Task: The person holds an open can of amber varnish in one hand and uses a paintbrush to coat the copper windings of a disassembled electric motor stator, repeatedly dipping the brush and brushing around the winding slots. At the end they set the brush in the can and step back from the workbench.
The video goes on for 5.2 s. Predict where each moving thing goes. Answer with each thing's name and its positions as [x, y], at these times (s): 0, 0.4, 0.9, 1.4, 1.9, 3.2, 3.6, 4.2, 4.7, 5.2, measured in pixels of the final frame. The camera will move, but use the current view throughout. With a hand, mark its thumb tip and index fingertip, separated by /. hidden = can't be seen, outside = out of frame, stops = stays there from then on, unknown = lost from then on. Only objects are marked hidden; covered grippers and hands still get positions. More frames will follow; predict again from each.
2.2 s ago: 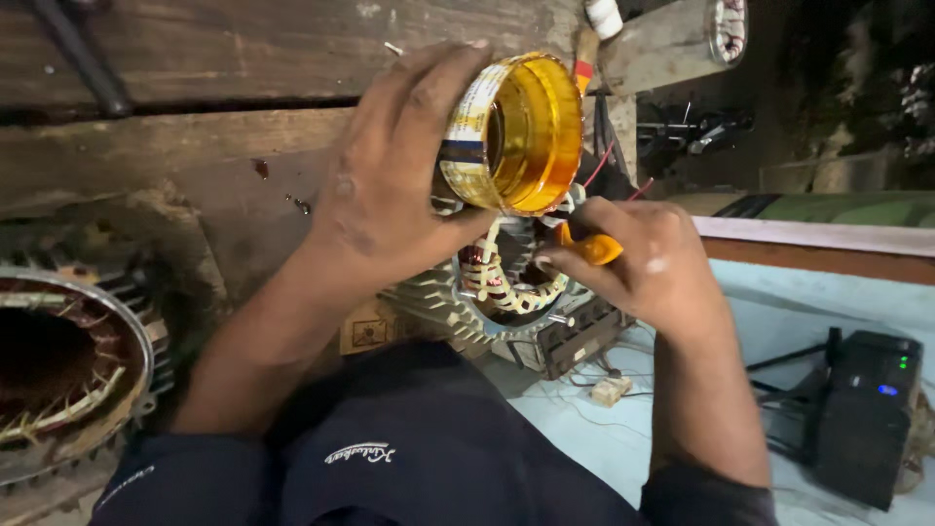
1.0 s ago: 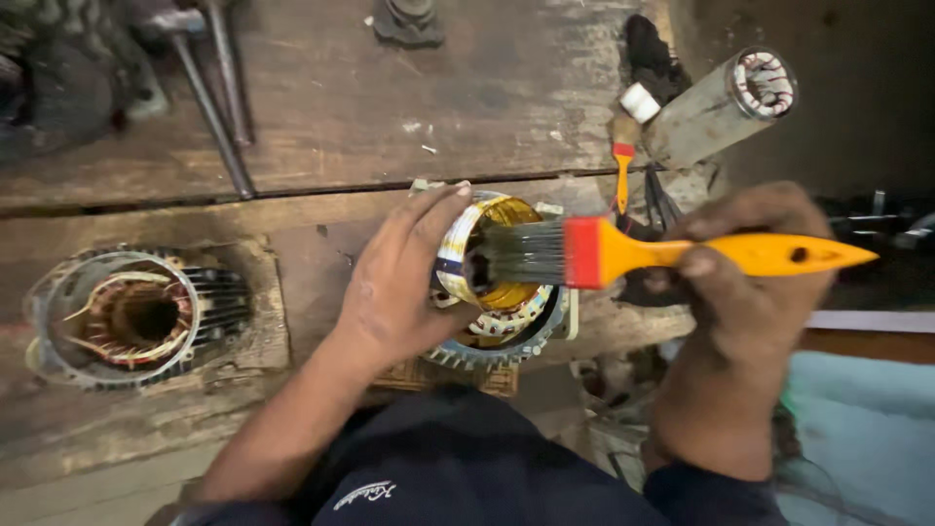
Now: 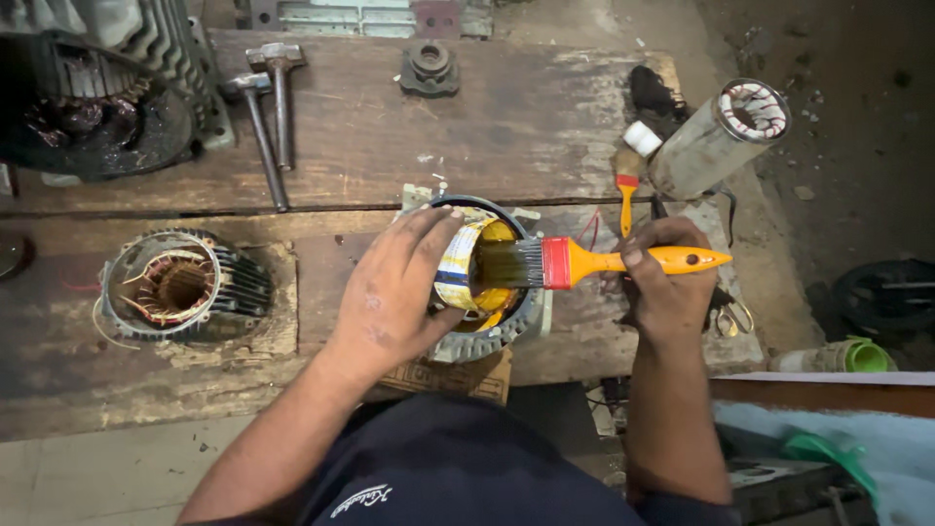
open can of amber varnish: [475, 263] [475, 262] [451, 241] [399, 241] [385, 238] [375, 218] [378, 214] [376, 213] [405, 215] [454, 224]
paintbrush with orange handle and red ferrule: [592, 263] [621, 257] [623, 243] [601, 235] [582, 225] [513, 260] [510, 278] [619, 257] [645, 251] [618, 239]
left hand: [454, 312]/[454, 214] [459, 311]/[457, 212] [450, 292]/[417, 191] [413, 285]/[364, 199] [403, 279]/[348, 194] [385, 268]/[342, 168] [386, 262]/[346, 163] [384, 264]/[343, 163] [405, 267]/[371, 161] [467, 269]/[424, 175]
right hand: [632, 249]/[648, 240] [664, 243]/[677, 231] [664, 222]/[663, 221] [627, 217]/[636, 211] [594, 217]/[607, 212] [514, 277]/[518, 266] [509, 306]/[502, 279] [636, 262]/[651, 260] [666, 255]/[680, 243] [626, 247]/[627, 235]

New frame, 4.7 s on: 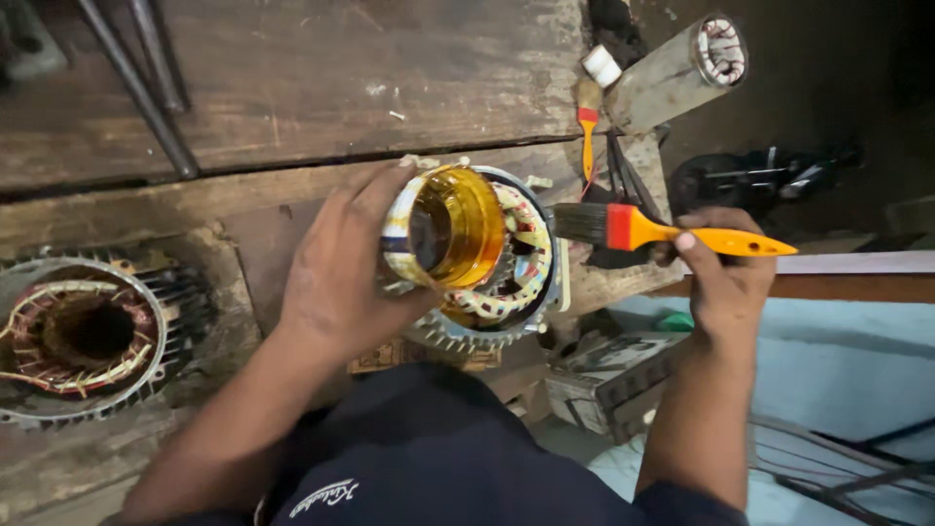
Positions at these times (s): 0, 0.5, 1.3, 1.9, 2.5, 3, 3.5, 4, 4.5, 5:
open can of amber varnish: [443, 228] [503, 235] [516, 258] [506, 262] [491, 265] [488, 264] [482, 268] [479, 266] [489, 263] [499, 264]
paintbrush with orange handle and red ferrule: [657, 232] [628, 217] [592, 266] [609, 266] [592, 293] [602, 278] [614, 283] [607, 260] [598, 219] [593, 218]
left hand: [434, 284]/[404, 164] [508, 279]/[481, 184] [521, 295]/[500, 205] [520, 297]/[483, 211] [506, 299]/[468, 216] [516, 293]/[458, 217] [505, 301]/[453, 219] [504, 299]/[451, 219] [508, 293]/[463, 217] [514, 293]/[475, 213]
right hand: [682, 239]/[694, 226] [636, 226]/[636, 213] [592, 288]/[620, 269] [601, 272]/[617, 259] [596, 311]/[608, 296] [604, 289]/[615, 279] [609, 288]/[619, 275] [613, 286]/[630, 269] [593, 222]/[603, 208] [592, 217]/[596, 205]

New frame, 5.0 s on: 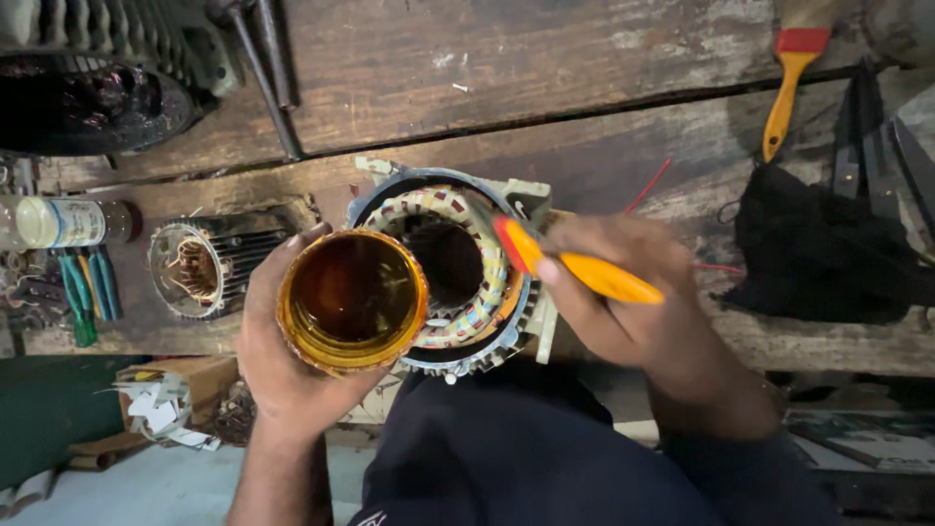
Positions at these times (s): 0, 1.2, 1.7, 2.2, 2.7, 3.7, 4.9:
open can of amber varnish: [352, 302] [325, 342] [302, 297] [273, 269] [255, 268] [285, 275] [251, 306]
paintbrush with orange handle and red ferrule: [541, 260] [480, 189] [647, 306] [272, 303] [376, 307] [551, 319] [576, 88]
left hand: [401, 336]/[297, 245] [376, 374]/[265, 294] [336, 335]/[224, 256] [306, 310]/[203, 212] [280, 303]/[187, 211] [309, 318]/[222, 218] [296, 340]/[173, 275]
right hand: [543, 257]/[550, 240] [481, 199]/[481, 174] [737, 329]/[738, 284] [272, 311]/[272, 290] [385, 318]/[401, 306] [586, 356]/[619, 326] [609, 39]/[597, 37]

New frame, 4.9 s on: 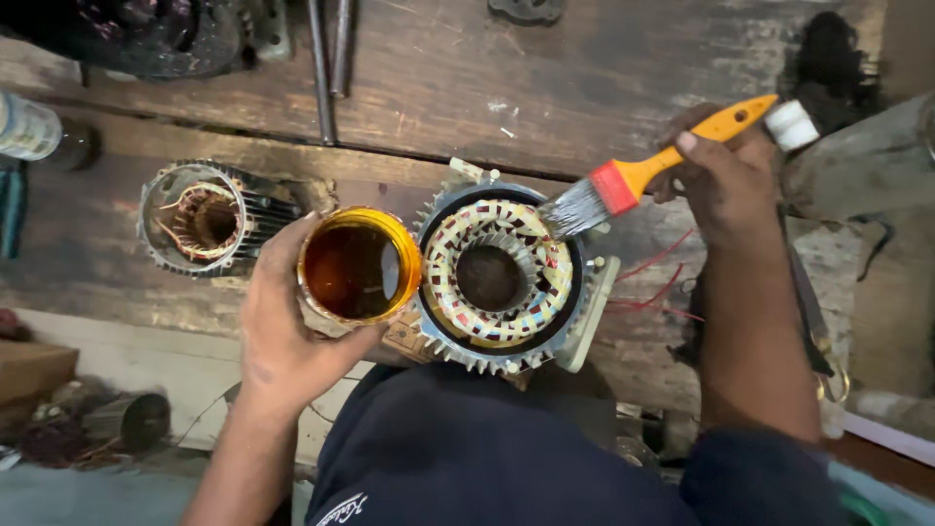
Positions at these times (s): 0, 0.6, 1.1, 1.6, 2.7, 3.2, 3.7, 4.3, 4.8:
open can of amber varnish: [359, 267] [362, 295] [322, 311] [329, 316] [347, 297] [334, 249] [354, 206] [341, 202] [336, 232]
paintbrush with orange handle and red ferrule: [650, 168] [629, 148] [653, 165] [629, 187] [587, 170] [539, 155] [625, 290] [559, 305] [561, 326]
left hand: [378, 312]/[308, 217] [417, 341]/[344, 242] [380, 353]/[291, 266] [385, 358]/[286, 267] [402, 342]/[331, 250] [377, 307]/[307, 197] [373, 256]/[323, 146] [360, 251]/[312, 145] [359, 275]/[298, 175]
right hand: [690, 144]/[675, 139] [645, 124]/[634, 126] [651, 163]/[652, 155] [631, 192]/[629, 190] [601, 169]/[592, 163] [548, 142]/[540, 138] [644, 286]/[665, 284] [552, 306]/[573, 325] [551, 323]/[573, 331]

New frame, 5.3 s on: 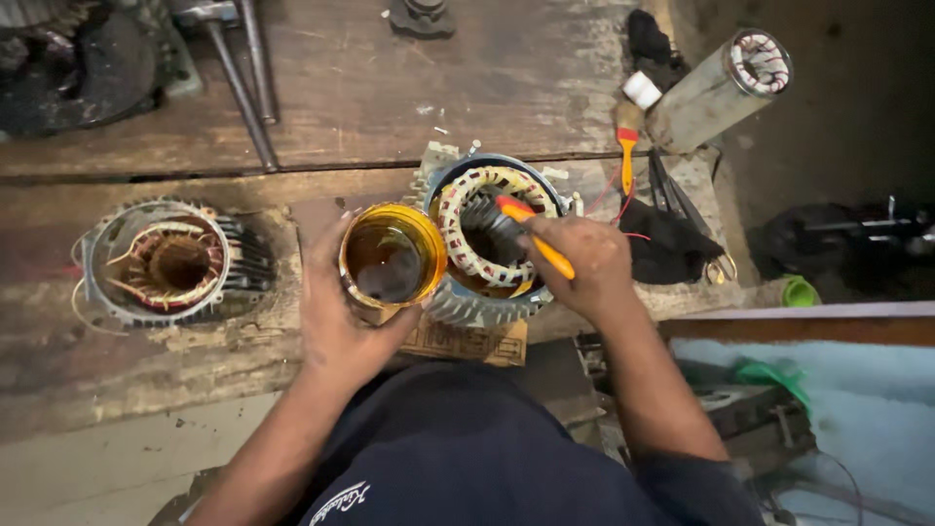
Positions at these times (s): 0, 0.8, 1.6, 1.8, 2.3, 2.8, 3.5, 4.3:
open can of amber varnish: [392, 259] [420, 311] [422, 306] [409, 298] [373, 234] [370, 203] [370, 198] [375, 197]
paintbrush with orange handle and red ferrule: [529, 226] [538, 196] [520, 157] [492, 135] [603, 133] [554, 232] [558, 151] [442, 118]
left hand: [415, 300]/[346, 219] [452, 336]/[370, 280] [459, 332]/[376, 279] [451, 327]/[359, 267] [398, 273]/[326, 192] [396, 242]/[335, 157] [389, 240]/[333, 156] [390, 232]/[342, 158]
right hand: [528, 246]/[535, 227] [532, 210]/[537, 195] [511, 152]/[516, 148] [469, 130]/[473, 129] [614, 126]/[620, 111] [558, 238]/[565, 236] [573, 133]/[584, 129] [424, 114]/[455, 100]

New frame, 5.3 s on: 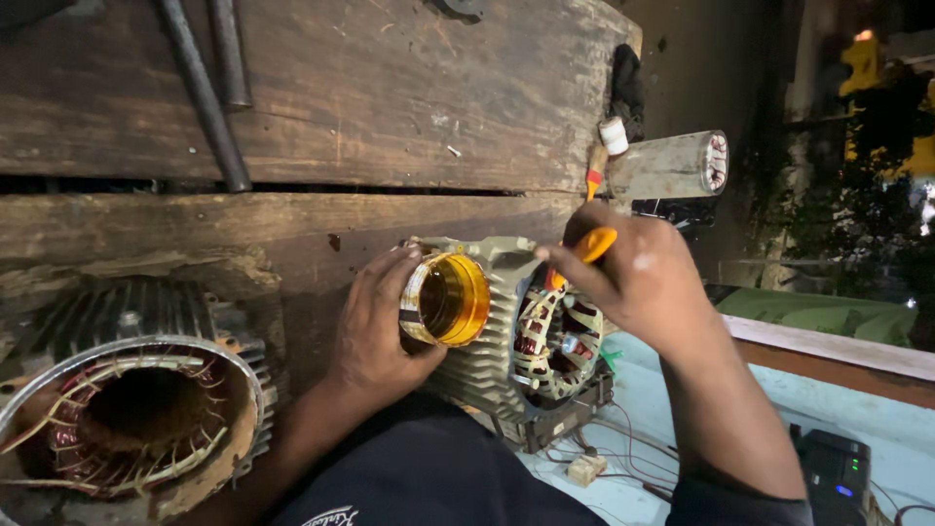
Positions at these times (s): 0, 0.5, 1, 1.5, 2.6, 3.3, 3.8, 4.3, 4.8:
open can of amber varnish: [443, 300] [446, 322] [518, 415] [582, 478] [583, 462] [525, 449] [452, 374] [455, 345] [449, 345]
paintbrush with orange handle and red ferrule: [570, 263] [681, 309] [692, 403] [624, 445] [624, 359] [633, 310] [590, 305] [618, 348] [621, 386]
left hand: [447, 332]/[419, 247] [450, 355]/[415, 278] [500, 430]/[513, 404] [549, 480]/[599, 499] [547, 474]/[604, 481] [516, 454]/[518, 468] [462, 391]/[424, 365] [455, 380]/[437, 303] [463, 368]/[433, 285]
right hand: [548, 254]/[578, 248] [714, 307]/[715, 301] [724, 420]/[726, 393] [630, 445]/[633, 429] [644, 350]/[650, 337] [681, 301]/[664, 290] [628, 298]/[616, 286] [663, 350]/[656, 341] [648, 395]/[655, 388]

